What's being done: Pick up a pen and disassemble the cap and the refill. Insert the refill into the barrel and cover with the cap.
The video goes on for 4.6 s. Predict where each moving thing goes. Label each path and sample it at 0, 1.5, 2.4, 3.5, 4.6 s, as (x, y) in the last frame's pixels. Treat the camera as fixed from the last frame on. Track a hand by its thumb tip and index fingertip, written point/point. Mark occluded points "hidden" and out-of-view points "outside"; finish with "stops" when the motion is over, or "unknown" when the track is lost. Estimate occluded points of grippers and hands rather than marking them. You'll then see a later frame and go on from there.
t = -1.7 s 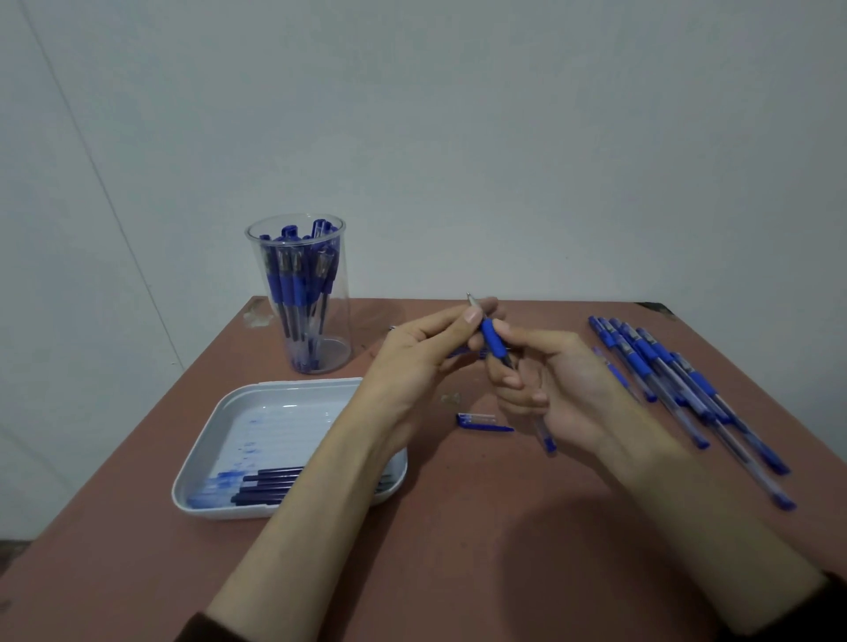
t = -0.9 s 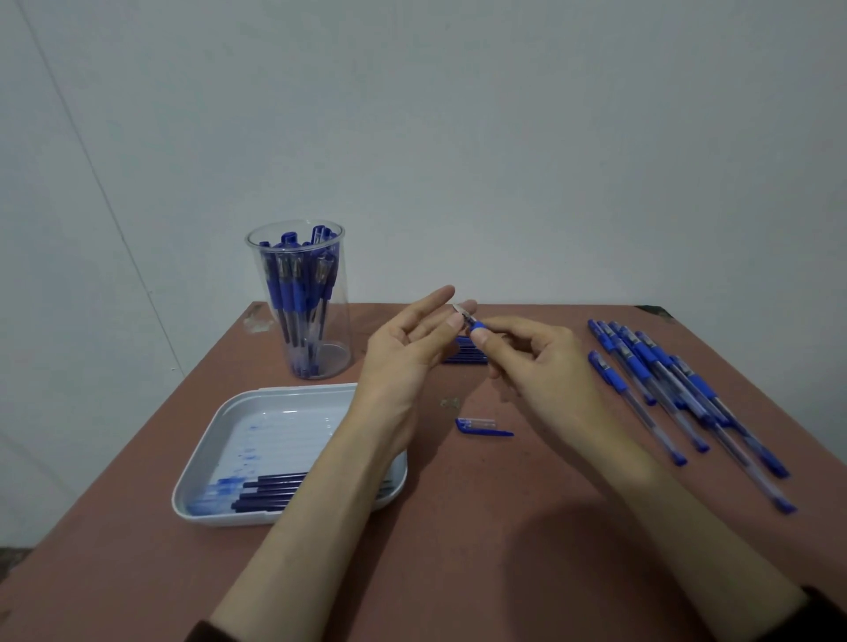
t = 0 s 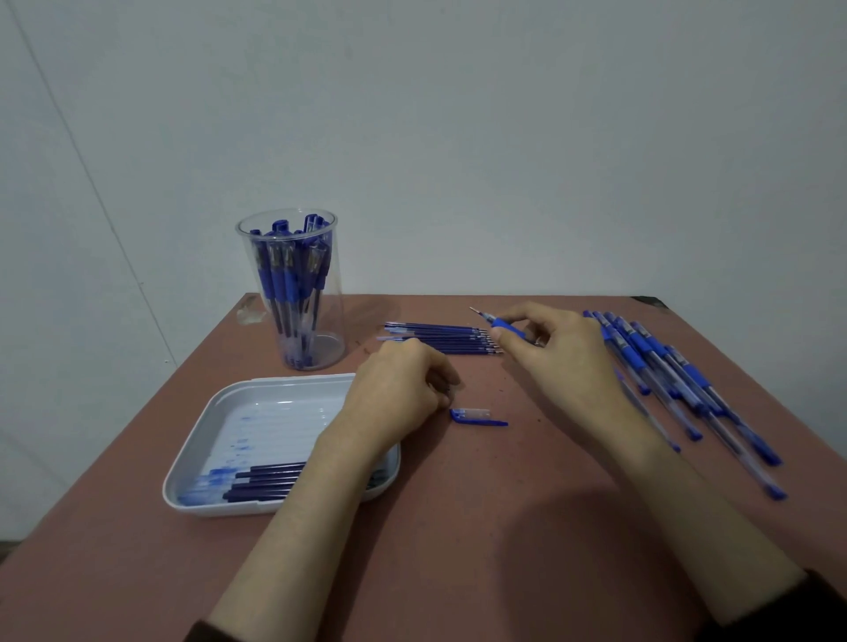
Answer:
blue-grip pen barrel: (521, 336) (516, 329) (513, 338) (463, 371) (522, 332)
blue ink refill: (480, 314) (440, 216) (443, 325) hidden hidden
blue ink refill: hidden hidden hidden (310, 419) (412, 279)
left hand: (445, 394)/(463, 379) (432, 235)/(437, 209) (440, 304)/(451, 299) (336, 421)/(339, 411) (384, 252)/(382, 253)
right hand: (493, 325)/(490, 322) (498, 329)/(495, 325) (491, 331)/(488, 330) (442, 370)/(437, 373) (499, 326)/(492, 325)

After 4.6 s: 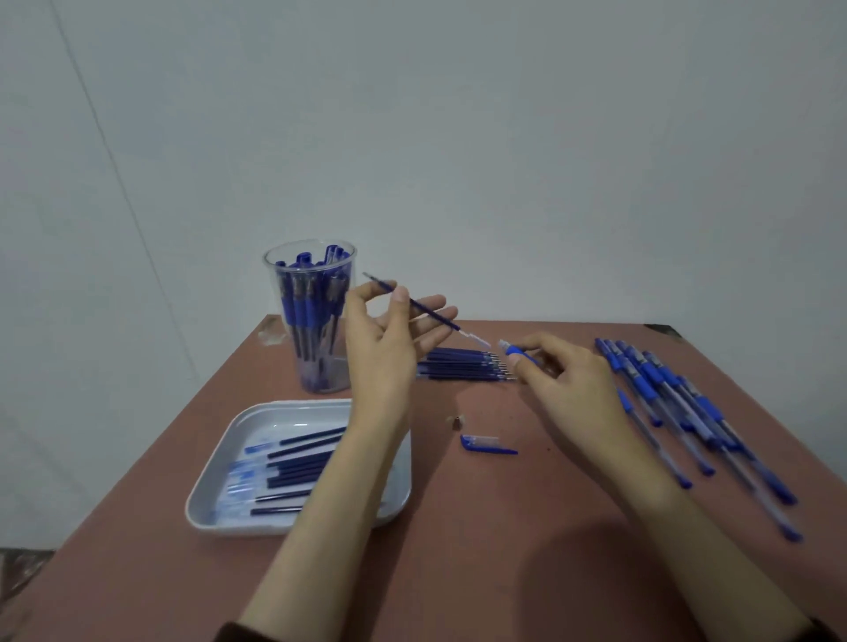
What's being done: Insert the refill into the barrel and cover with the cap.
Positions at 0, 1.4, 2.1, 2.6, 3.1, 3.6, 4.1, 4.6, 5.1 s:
blue-grip pen barrel: (532, 361) (529, 378) (534, 370) (524, 363) (528, 362) (516, 390) (513, 388) stops
metal pen tip cone: (458, 424) (458, 424) (458, 421) (470, 322) (487, 342) (482, 332) (485, 316) (466, 325) (471, 322)
blue ink refill: (426, 310) (526, 374) (532, 365) (489, 328) hidden hidden hidden hidden hidden
left hand: (400, 284)/(399, 285) (491, 334)/(500, 318) (467, 397)/(475, 395) (466, 326)/(469, 312) (482, 342)/(484, 332) (484, 326)/(489, 312) (485, 322)/(482, 296) (497, 326)/(507, 329) (488, 333)/(487, 348)
right hand: (510, 355)/(503, 354) (509, 342)/(489, 338) (525, 331)/(502, 328) (500, 346)/(492, 340) (501, 353)/(492, 343) (489, 346)/(467, 358) (498, 341)/(471, 353) (479, 350)/(466, 358) (486, 350)/(467, 363)

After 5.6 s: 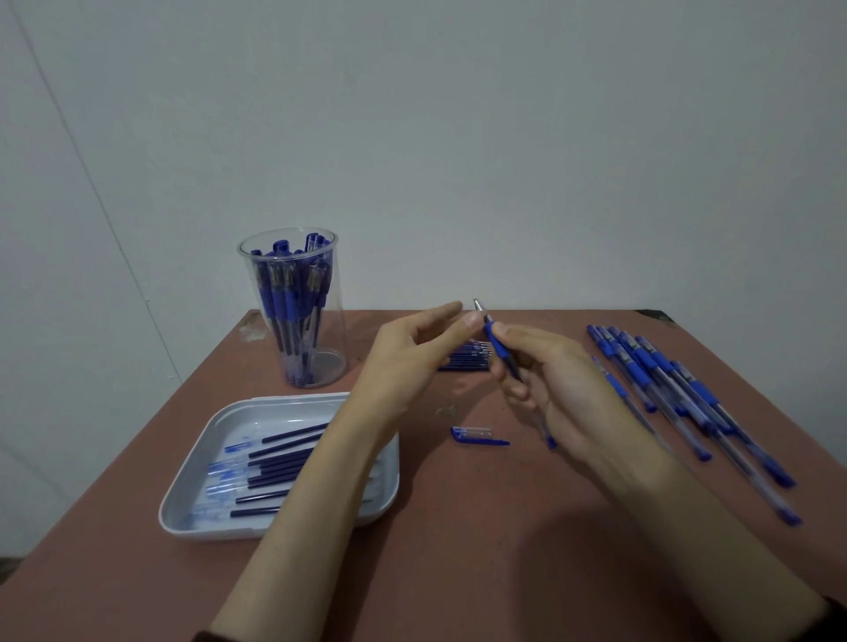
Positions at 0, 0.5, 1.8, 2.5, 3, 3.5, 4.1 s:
blue-grip pen barrel: (515, 373) (518, 341) (508, 362) (479, 346) (456, 374) (448, 231) (300, 237)
clear pen cap with blue clip: (478, 436) (469, 387) (452, 359) (534, 327) (495, 368) (501, 200) (300, 188)
metal pen tip cone: (478, 306) (488, 313) (460, 359) hidden hidden hidden hidden
left hand: (480, 318)/(475, 305) (473, 398)/(473, 386) (474, 375)/(466, 359) (387, 307)/(394, 281) (389, 304)/(401, 283) (367, 305)/(380, 296) (374, 309)/(386, 300)
right hand: (492, 330)/(478, 343) (504, 329)/(496, 332) (481, 363)/(474, 358) (497, 332)/(494, 331) (463, 383)/(462, 367) (469, 222)/(468, 220) (293, 206)/(312, 225)

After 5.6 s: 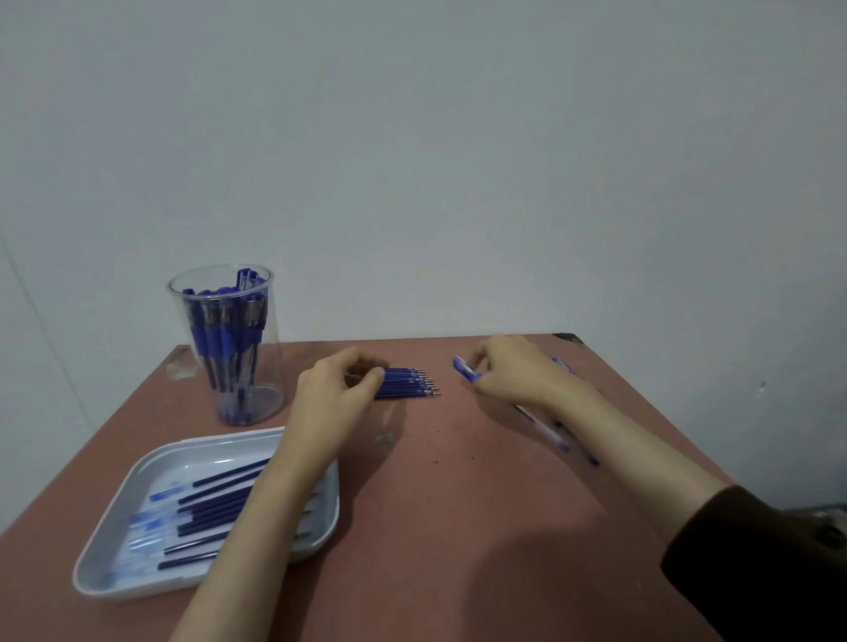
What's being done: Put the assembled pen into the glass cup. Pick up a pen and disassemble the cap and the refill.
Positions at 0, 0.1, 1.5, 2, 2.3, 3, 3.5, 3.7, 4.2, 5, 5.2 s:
blue-grip pen barrel: (512, 404) (452, 360) (446, 366) (427, 398) (420, 398) (427, 392) (447, 386) (447, 387) (430, 392) (437, 381) (449, 365)
clear pen cap with blue clip: (464, 368) (420, 348) (431, 466) stops
metal pen tip cone: hidden hidden (415, 347) (391, 339) (382, 347) (356, 337) (405, 430) stops
blue ink refill: hidden hidden hidden hidden hidden (389, 361) (414, 348) (413, 348) (395, 359) (316, 283) (366, 322)
left hand: (378, 368)/(392, 368) (378, 362)/(390, 347) (430, 423)/(432, 416) (395, 343)/(410, 337) (388, 332)/(383, 330) (368, 341)/(364, 319) (412, 428)/(421, 421) (406, 438)/(421, 426) (393, 352)/(400, 352) (309, 268)/(312, 246) (381, 313)/(383, 300)
right hand: (475, 372)/(479, 376) (435, 358)/(421, 357) (427, 362)/(417, 355) (406, 356)/(390, 377) (389, 366)/(389, 373) (401, 374)/(401, 380) (423, 362)/(422, 367) (422, 362)/(421, 368) (403, 371)/(397, 373) (416, 371)/(411, 371) (430, 360)/(427, 362)

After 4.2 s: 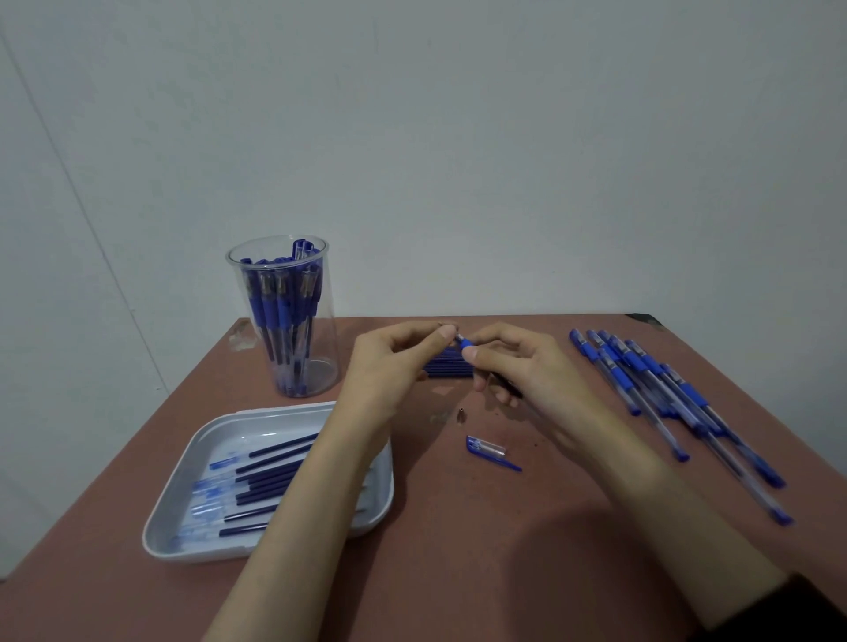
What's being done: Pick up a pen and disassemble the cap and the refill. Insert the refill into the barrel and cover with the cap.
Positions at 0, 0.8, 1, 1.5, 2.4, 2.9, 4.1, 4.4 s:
blue-grip pen barrel: (495, 372) (500, 363) (512, 347) (515, 344) (452, 380) (482, 360) (491, 359) (495, 360)
blue ink refill: (455, 335) (373, 251) (423, 295) (444, 349) (415, 345) hidden hidden hidden
blue ink refill: (274, 449) hidden hidden hidden (319, 435) (384, 293) (395, 301) (400, 306)
left hand: (453, 328)/(460, 328) (365, 236)/(369, 211) (438, 286)/(440, 273) (432, 348)/(439, 343) (299, 430)/(333, 414) (388, 290)/(390, 275) (385, 292)/(383, 286) (388, 295)/(388, 289)
right hand: (462, 349)/(457, 350) (476, 349)/(471, 349) (491, 338)/(488, 340) (494, 330)/(491, 331) (430, 379)/(427, 382) (462, 355)/(454, 353) (468, 355)/(461, 347) (469, 350)/(462, 344)

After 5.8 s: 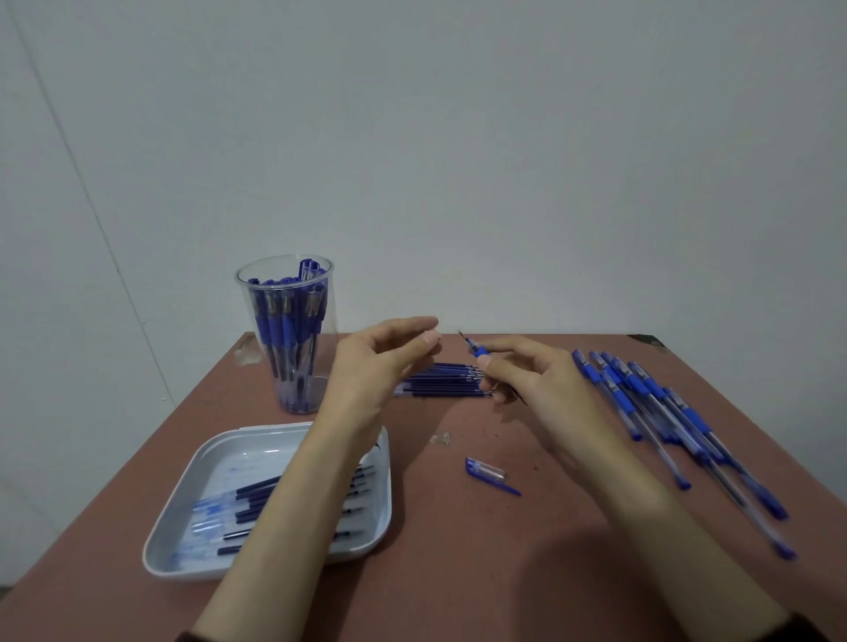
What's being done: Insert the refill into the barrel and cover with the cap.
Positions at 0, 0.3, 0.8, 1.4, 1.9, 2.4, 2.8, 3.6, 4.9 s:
blue-grip pen barrel: (499, 369) (494, 374) (489, 377) (492, 391) (494, 393) (500, 404) (538, 388) (517, 370) (494, 387)
clear pen cap with blue clip: (490, 474) (490, 474) (490, 474) (490, 474) (490, 474) (490, 474) (489, 475) (438, 367) (441, 383)
metal pen tip cone: (435, 334) (440, 335) (452, 340) (448, 328) (452, 325) (460, 330) (518, 321) (470, 366) (447, 383)
left hand: (436, 338)/(438, 321) (438, 339)/(440, 322) (453, 346)/(450, 313) (472, 330)/(484, 331) (462, 331)/(473, 330) (467, 335)/(481, 335) (504, 466)/(507, 440) (442, 370)/(449, 352) (458, 387)/(458, 367)
right hand: (478, 356)/(470, 348) (469, 365)/(460, 356) (469, 357)/(454, 357) (465, 354)/(447, 359) (465, 350)/(448, 357) (477, 358)/(450, 365) (522, 341)/(502, 342) (486, 371)/(474, 362) (471, 384)/(458, 381)

